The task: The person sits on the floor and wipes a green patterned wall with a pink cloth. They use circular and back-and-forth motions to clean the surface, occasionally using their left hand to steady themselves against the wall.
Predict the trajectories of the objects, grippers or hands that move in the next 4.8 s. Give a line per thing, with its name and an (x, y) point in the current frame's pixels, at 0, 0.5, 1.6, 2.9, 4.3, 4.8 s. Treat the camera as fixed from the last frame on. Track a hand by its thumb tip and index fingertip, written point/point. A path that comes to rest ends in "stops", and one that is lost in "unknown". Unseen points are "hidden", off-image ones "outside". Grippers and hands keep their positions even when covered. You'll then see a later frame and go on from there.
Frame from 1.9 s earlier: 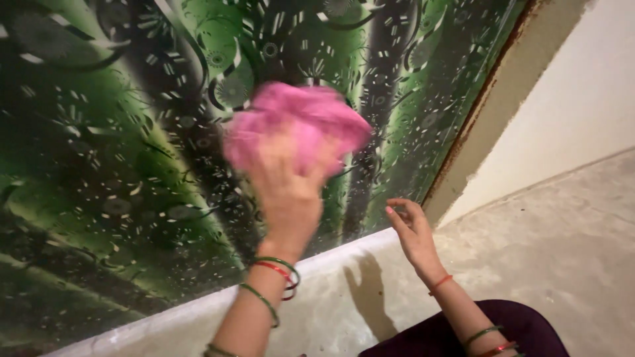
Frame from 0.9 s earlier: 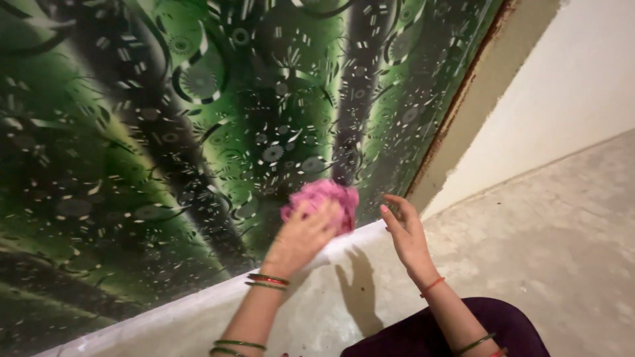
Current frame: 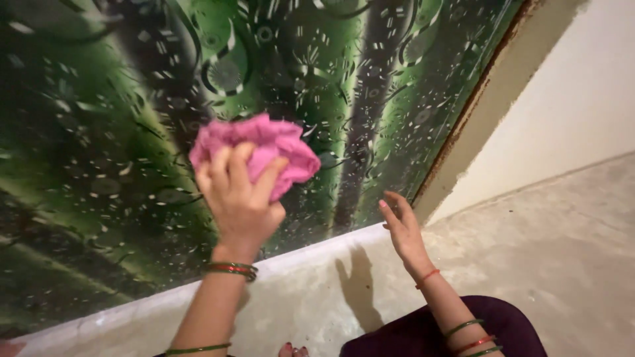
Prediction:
pink cloth: (255, 154) (232, 162) (308, 196) (321, 217) (324, 193) (323, 210)
left hand: (277, 197)/(287, 171) (249, 197)/(255, 175) (315, 214)/(322, 200) (317, 228)/(333, 215) (316, 214)/(337, 198) (320, 228)/(336, 213)

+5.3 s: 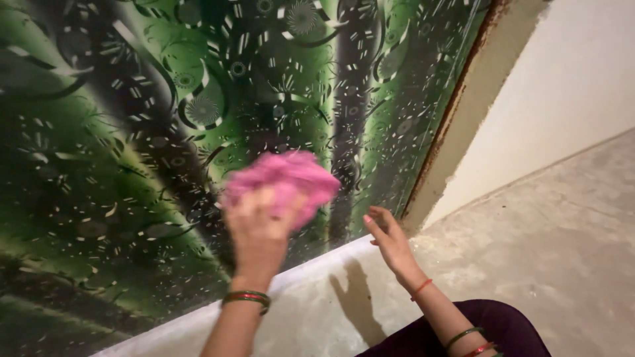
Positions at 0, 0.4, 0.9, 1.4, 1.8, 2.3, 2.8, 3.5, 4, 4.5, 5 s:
pink cloth: (282, 188) (370, 216) (345, 187) (391, 182) (383, 169) (360, 169) (302, 212) (375, 176) (342, 210) (333, 240) (333, 243)
left hand: (280, 209)/(298, 187) (350, 242)/(358, 202) (248, 196)/(261, 162) (259, 203)/(273, 164) (259, 206)/(277, 165) (256, 209)/(275, 165) (252, 213)/(275, 164) (255, 211)/(276, 162) (259, 212)/(276, 163) (255, 212)/(276, 162) (261, 214)/(276, 160)
right hand: (368, 218)/(368, 210) (363, 231)/(353, 225) (345, 204)/(364, 163) (374, 189)/(383, 175) (385, 188)/(388, 163) (372, 188)/(369, 165) (322, 217)/(324, 185) (374, 194)/(392, 171) (344, 226)/(355, 205) (341, 231)/(324, 231) (335, 228)/(325, 230)

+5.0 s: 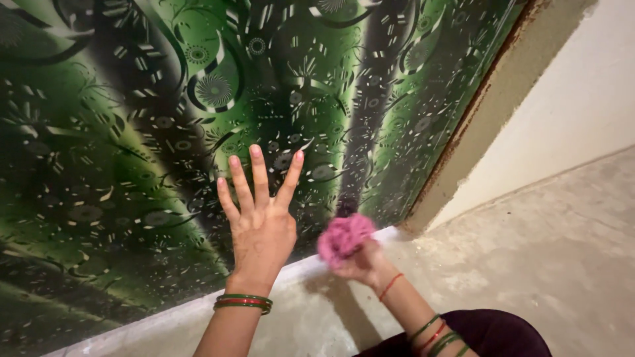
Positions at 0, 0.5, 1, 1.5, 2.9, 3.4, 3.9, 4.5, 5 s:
pink cloth: (345, 240) (324, 206) (277, 218) (231, 185) (286, 207) (205, 167) (263, 170) (303, 188) (191, 218)
left hand: (279, 207)/(300, 152) (315, 225)/(329, 189) (292, 240)/(301, 227) (271, 213)/(277, 189) (299, 231)/(310, 215) (266, 188)/(265, 178) (297, 199)/(299, 190) (322, 220)/(328, 212) (212, 284)/(252, 256)
right hand: (348, 226)/(337, 226) (349, 219)/(328, 219) (372, 225)/(373, 211) (368, 230)/(374, 214) (372, 231)/(384, 203) (365, 231)/(378, 202) (371, 233)/(385, 204) (379, 226)/(397, 191) (403, 223)/(428, 171)

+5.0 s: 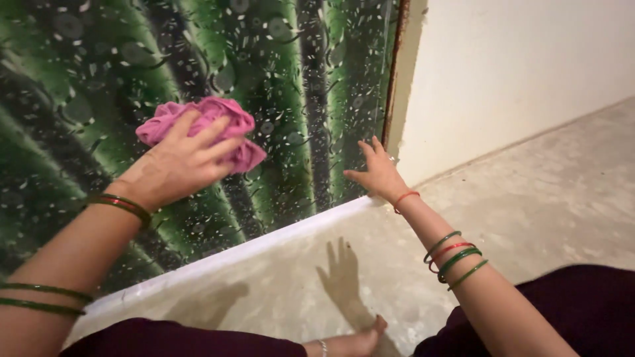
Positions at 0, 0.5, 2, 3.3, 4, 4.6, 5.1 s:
pink cloth: (203, 132) (241, 37) (270, 218) (235, 252) (267, 231) (293, 210) (288, 176)
left hand: (213, 166)/(232, 156) (218, 73)/(222, 67) (283, 234)/(291, 225) (241, 256)/(237, 251) (264, 222)/(252, 229) (300, 227)/(296, 204) (296, 186)/(301, 177)
right hand: (346, 174)/(361, 140) (329, 189)/(344, 150) (374, 187)/(372, 189) (360, 203)/(356, 208) (354, 213)/(353, 216) (359, 209)/(357, 205) (360, 203)/(361, 199)

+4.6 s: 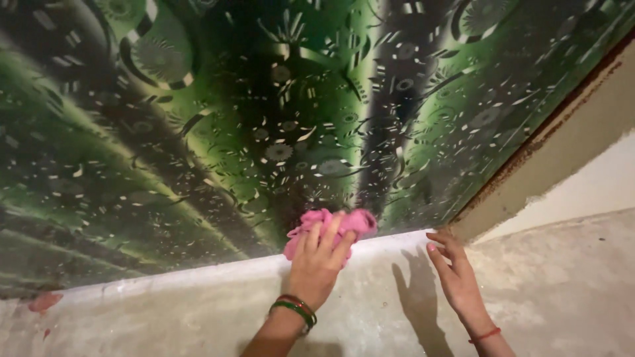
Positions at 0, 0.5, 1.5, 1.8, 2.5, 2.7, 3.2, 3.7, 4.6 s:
pink cloth: (329, 233) (336, 186) (335, 224) (457, 175) (452, 206) (420, 225) (338, 235) (318, 229) (272, 221)
left hand: (334, 262)/(337, 228) (345, 207)/(359, 199) (351, 249)/(365, 236) (471, 216)/(482, 207) (455, 236)/(477, 219) (417, 249)/(442, 239) (349, 262)/(359, 251) (334, 253)/(345, 244) (286, 243)/(290, 227)
right hand: (432, 251)/(430, 237) (437, 242)/(440, 229) (447, 240)/(444, 228) (460, 239)/(454, 229) (478, 239)/(468, 230) (486, 240)/(474, 231) (477, 236)/(468, 228) (472, 234)/(461, 227) (456, 235)/(442, 228)

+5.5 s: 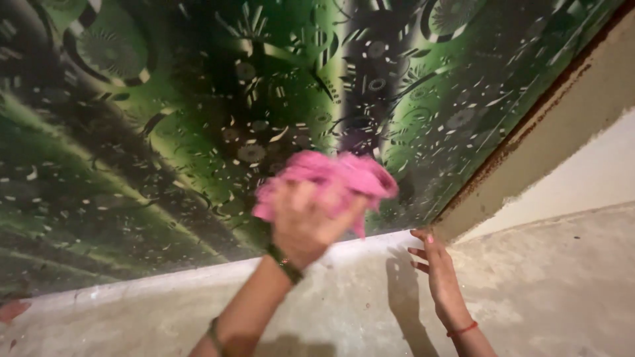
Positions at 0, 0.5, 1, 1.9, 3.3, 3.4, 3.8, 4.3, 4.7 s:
pink cloth: (325, 189) (319, 200) (298, 249) (385, 176) (417, 203) (417, 234) (412, 268) (429, 209) (367, 226)
left hand: (342, 214)/(351, 202) (334, 227)/(345, 211) (321, 269)/(332, 259) (400, 214)/(413, 203) (446, 244)/(444, 237) (444, 268)/(455, 253) (418, 289)/(446, 264) (439, 239)/(463, 218) (381, 261)/(396, 244)
right hand: (432, 238)/(414, 233) (436, 239)/(417, 234) (438, 238)/(418, 234) (444, 239)/(419, 236) (459, 242)/(427, 224) (465, 245)/(431, 228) (444, 247)/(398, 244) (447, 254)/(429, 249) (438, 256)/(417, 249)

